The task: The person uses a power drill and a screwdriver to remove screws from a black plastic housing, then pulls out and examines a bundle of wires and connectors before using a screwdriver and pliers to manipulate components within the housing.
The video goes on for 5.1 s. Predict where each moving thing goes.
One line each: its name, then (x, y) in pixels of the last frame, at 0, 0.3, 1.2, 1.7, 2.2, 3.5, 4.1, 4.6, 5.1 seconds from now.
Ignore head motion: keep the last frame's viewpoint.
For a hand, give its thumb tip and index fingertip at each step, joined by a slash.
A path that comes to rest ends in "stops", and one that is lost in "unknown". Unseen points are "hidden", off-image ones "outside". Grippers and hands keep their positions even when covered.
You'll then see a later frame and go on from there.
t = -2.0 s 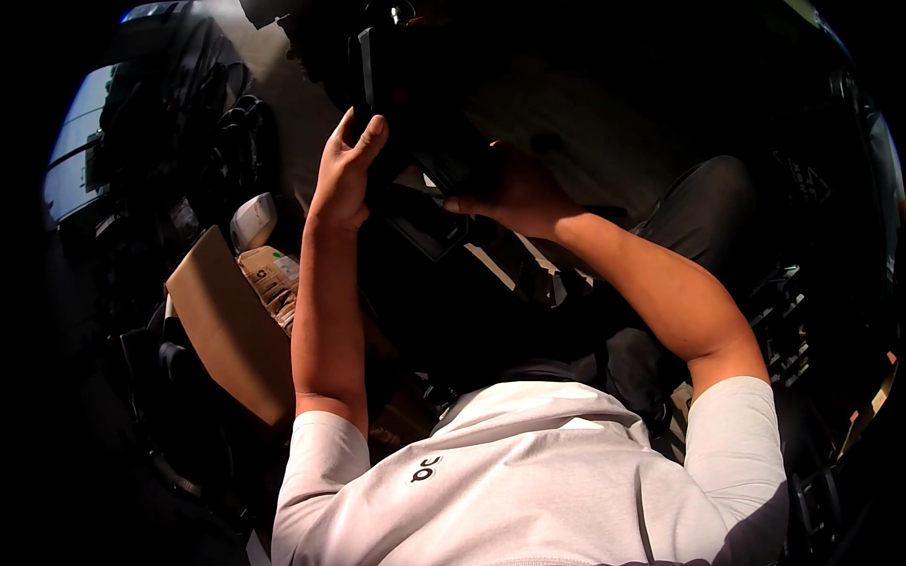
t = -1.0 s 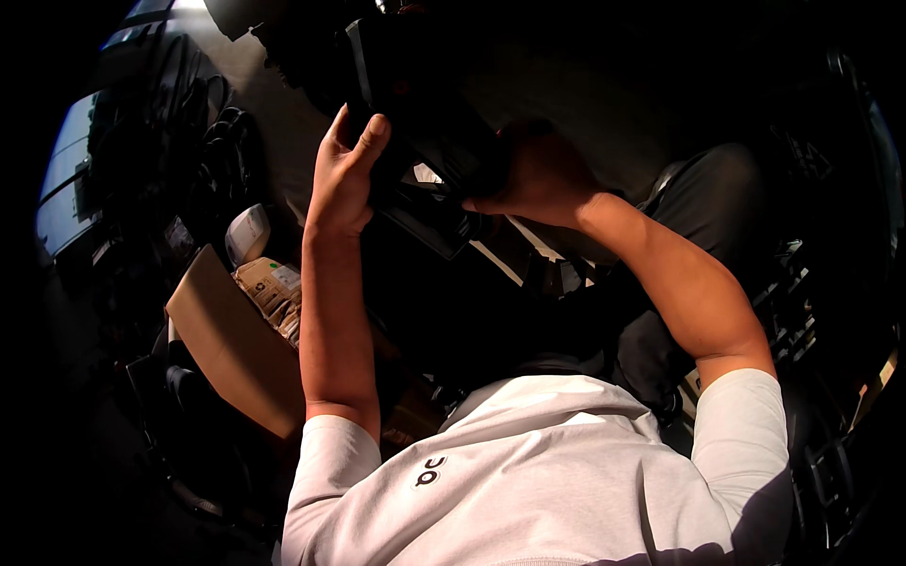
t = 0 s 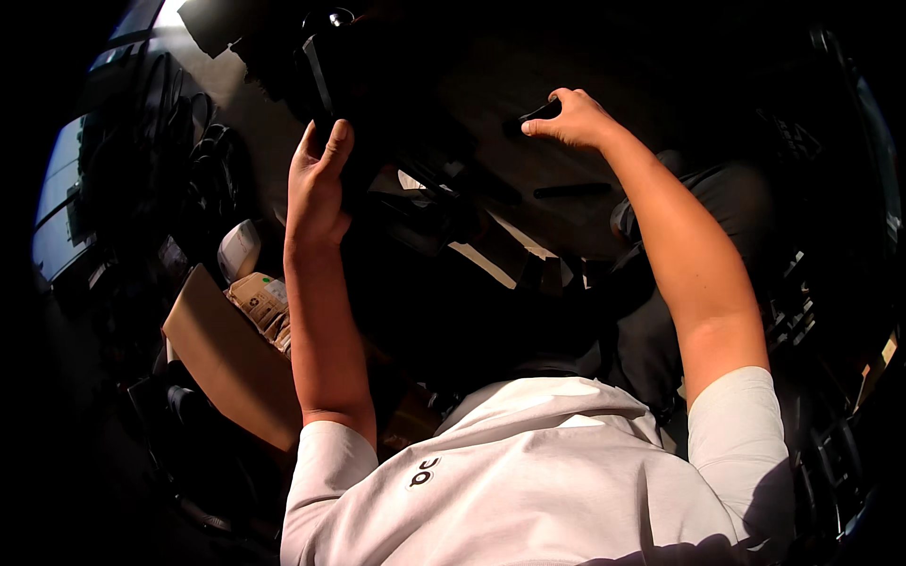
black plastic housing: (382, 127) (363, 137) (381, 123) (337, 206) (494, 154) (289, 202) (313, 86) (338, 104) (340, 113)
small black plastic piece: (539, 112) (584, 153) stops
left hand: (344, 126)/(329, 121) (328, 138)/(331, 156) (338, 141)/(336, 120) (196, 304)/(276, 181) (233, 312)/(379, 83) (251, 257)/(295, 186) (429, 197)/(445, 156) (472, 177)/(474, 161) (457, 143)/(471, 169)
right hand: (529, 131)/(557, 102) (576, 166)/(594, 140) (472, 206)/(499, 206) (469, 262)/(493, 258) (579, 257)/(592, 262) (438, 276)/(457, 259) (424, 211)/(439, 190) (446, 207)/(459, 187) (568, 225)/(583, 203)

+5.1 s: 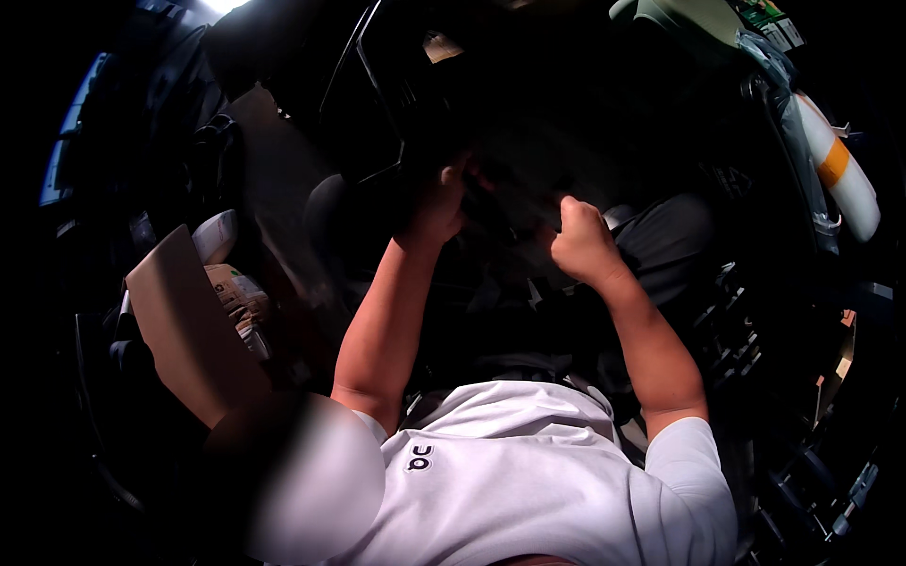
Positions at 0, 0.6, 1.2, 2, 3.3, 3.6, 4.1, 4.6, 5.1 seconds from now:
black plastic housing: (389, 99) (435, 73) (496, 93) (538, 101) (537, 109) (544, 110) stops
blue and black power drill: hidden hidden (643, 368) (650, 390) (603, 370) (610, 371) stops
left hand: (467, 145)/(473, 166) (473, 97)/(469, 113) (511, 117)/(502, 124) (538, 139)/(529, 146) (540, 155)/(534, 159) (547, 155)/(544, 169) (554, 180)/(543, 179) (547, 190)/(544, 185) (536, 188)/(534, 184)
right hand: (539, 224)/(551, 213) (732, 271)/(730, 262) (649, 372)/(648, 378) (637, 382)/(620, 395) (580, 358)/(577, 367) (594, 354)/(588, 365) (605, 353)/(597, 362) (669, 353)/(669, 354) (745, 315)/(746, 314)

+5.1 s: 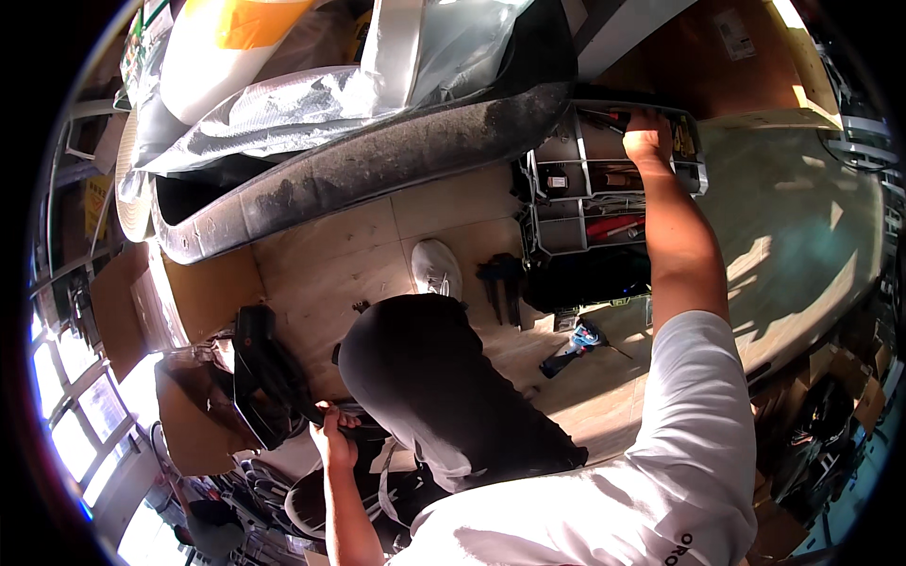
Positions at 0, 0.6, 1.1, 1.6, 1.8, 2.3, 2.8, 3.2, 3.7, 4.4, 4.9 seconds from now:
black plastic housing: (269, 375) (270, 394) (258, 456) (258, 462) (259, 463) (264, 461) (267, 462) (263, 459) (269, 466) stops
orange-handled screwdriver: (617, 123) (655, 168) (351, 506) (325, 487) (324, 484) (324, 469) (316, 465) (340, 477) (319, 476) (322, 459) (345, 485)
left hand: (334, 406)/(330, 407) (344, 423)/(337, 421) (330, 466)/(327, 463) (326, 470)/(324, 468) (325, 470)/(324, 470) (332, 470)/(329, 468) (340, 477)/(334, 472) (332, 468)/(327, 465) (340, 478)/(335, 474) (349, 483)/(343, 478) (347, 480)/(338, 477)
right hand: (634, 120)/(635, 114) (662, 194)/(671, 182) (378, 510)/(346, 507) (347, 492)/(320, 488) (344, 489)/(316, 484) (342, 474)/(317, 467) (329, 472)/(309, 457) (359, 478)/(321, 477) (333, 479)/(306, 473) (339, 468)/(319, 453) (358, 490)/(334, 480)

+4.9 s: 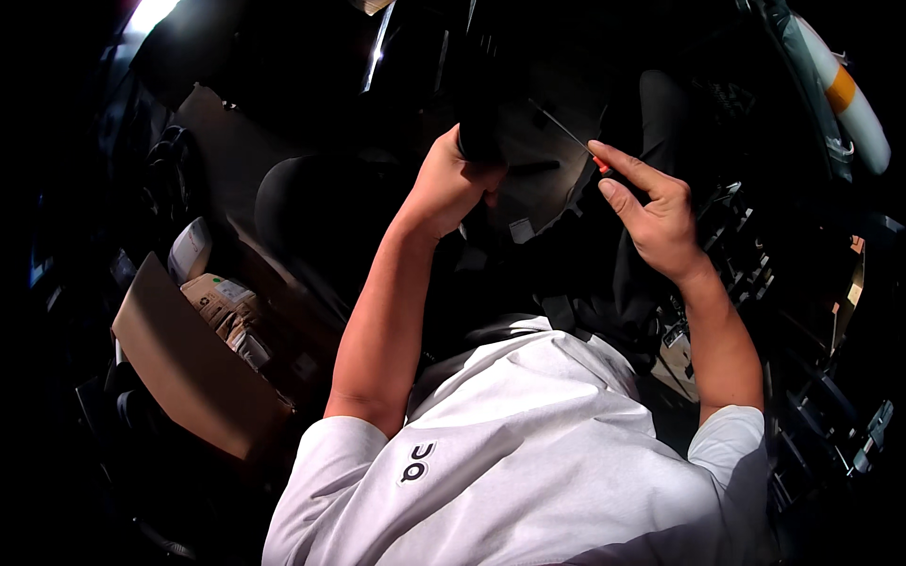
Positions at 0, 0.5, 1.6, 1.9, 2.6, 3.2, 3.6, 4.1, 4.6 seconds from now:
black plastic housing: (446, 50) (448, 50) (460, 63) (462, 67) (457, 63) (463, 75) (466, 87) (469, 74) (459, 75)
orange-handled screwdriver: (599, 161) (567, 161) (598, 128) (602, 126) (580, 169) (590, 145) (610, 149) (605, 161) (581, 178)
left hand: (501, 171)/(501, 155) (505, 164)/(503, 153) (504, 187)/(506, 177) (505, 194)/(500, 185) (510, 180)/(511, 165) (513, 197)/(517, 184) (535, 194)/(515, 187) (494, 146)/(509, 145) (489, 153)/(507, 145)
right hand: (605, 182)/(594, 143) (573, 184)/(565, 139) (620, 144)/(585, 118) (625, 139)/(588, 117) (588, 193)/(575, 144) (605, 167)/(579, 137) (627, 170)/(593, 141) (622, 188)/(597, 146) (581, 194)/(573, 153)

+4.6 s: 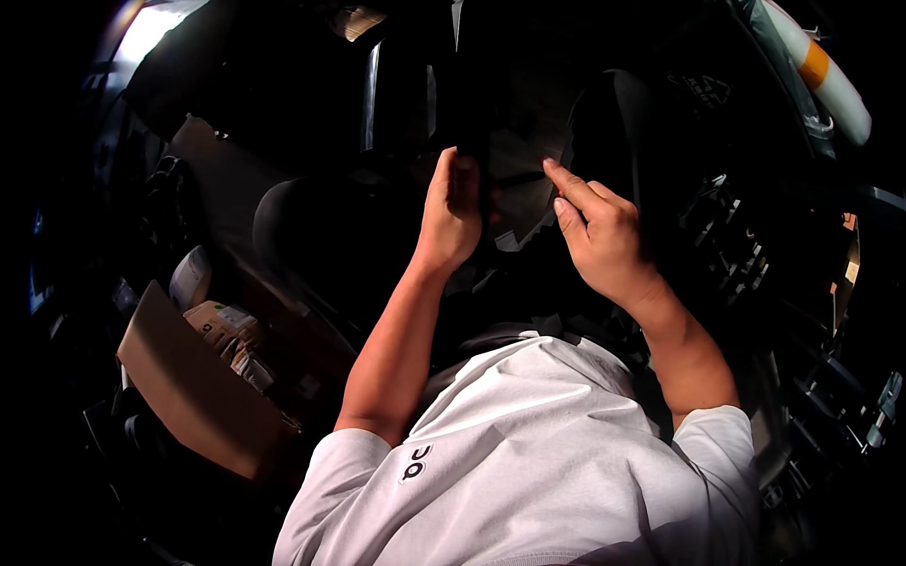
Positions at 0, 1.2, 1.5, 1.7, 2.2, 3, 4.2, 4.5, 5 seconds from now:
black plastic housing: (436, 96) (407, 111) (406, 113) (416, 120) (418, 116) (420, 113) (432, 114) (421, 111) (427, 126)
orange-handled screwdriver: (558, 187) (535, 153) (531, 163) (539, 161) (540, 176) (541, 163) (531, 204) (513, 189) (542, 168)
left hand: (469, 169)/(487, 161) (462, 129)/(481, 179) (465, 143)/(472, 191) (473, 153)/(477, 195) (470, 154)/(479, 182) (473, 149)/(482, 186) (487, 166)/(486, 177) (476, 156)/(478, 177) (487, 159)/(483, 197)
right hand: (559, 202)/(548, 163) (557, 168)/(517, 144) (556, 179)/(514, 160) (559, 173)/(518, 157) (561, 198)/(525, 166) (566, 177)/(531, 163) (535, 237)/(520, 190) (531, 229)/(503, 176) (567, 179)/(523, 165)

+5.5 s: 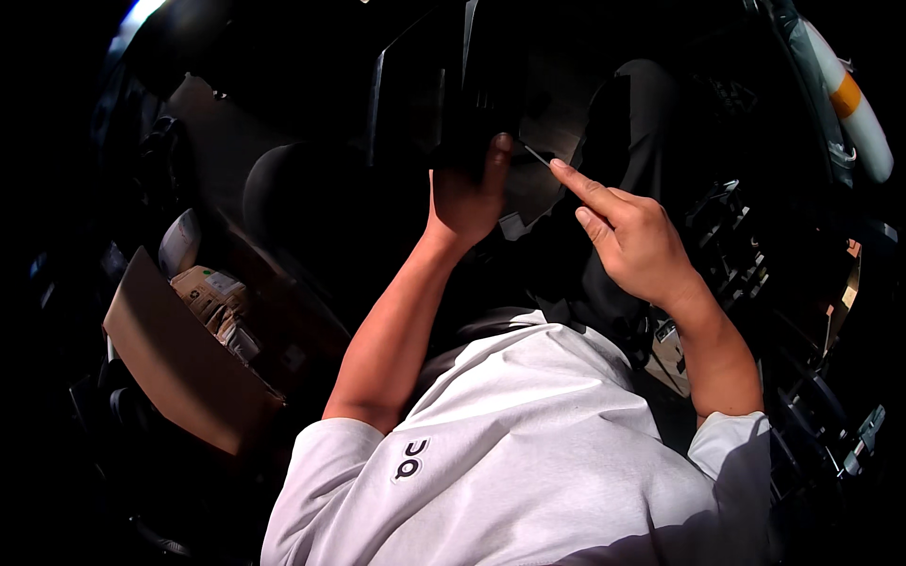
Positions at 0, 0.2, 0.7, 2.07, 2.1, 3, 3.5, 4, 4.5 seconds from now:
black plastic housing: (450, 88) (450, 83) (436, 89) (447, 89) (447, 89) (460, 108) (476, 117) (451, 106) (463, 107)
orange-handled screwdriver: (565, 180) (548, 189) (542, 165) (539, 192) (539, 191) (580, 157) (588, 162) (572, 193) (567, 212)
left hand: (506, 135)/(501, 162) (506, 141)/(502, 153) (492, 134)/(491, 162) (507, 139)/(505, 168) (505, 139)/(503, 167) (520, 152)/(506, 188) (532, 162)/(516, 189) (508, 153)/(506, 187) (516, 159)/(510, 190)
right hand: (580, 213)/(555, 161) (551, 223)/(539, 170) (567, 203)/(538, 161) (539, 227)/(535, 170) (538, 225)/(533, 168) (617, 170)/(557, 151) (623, 171)/(574, 159) (593, 227)/(559, 176) (579, 248)/(560, 192)

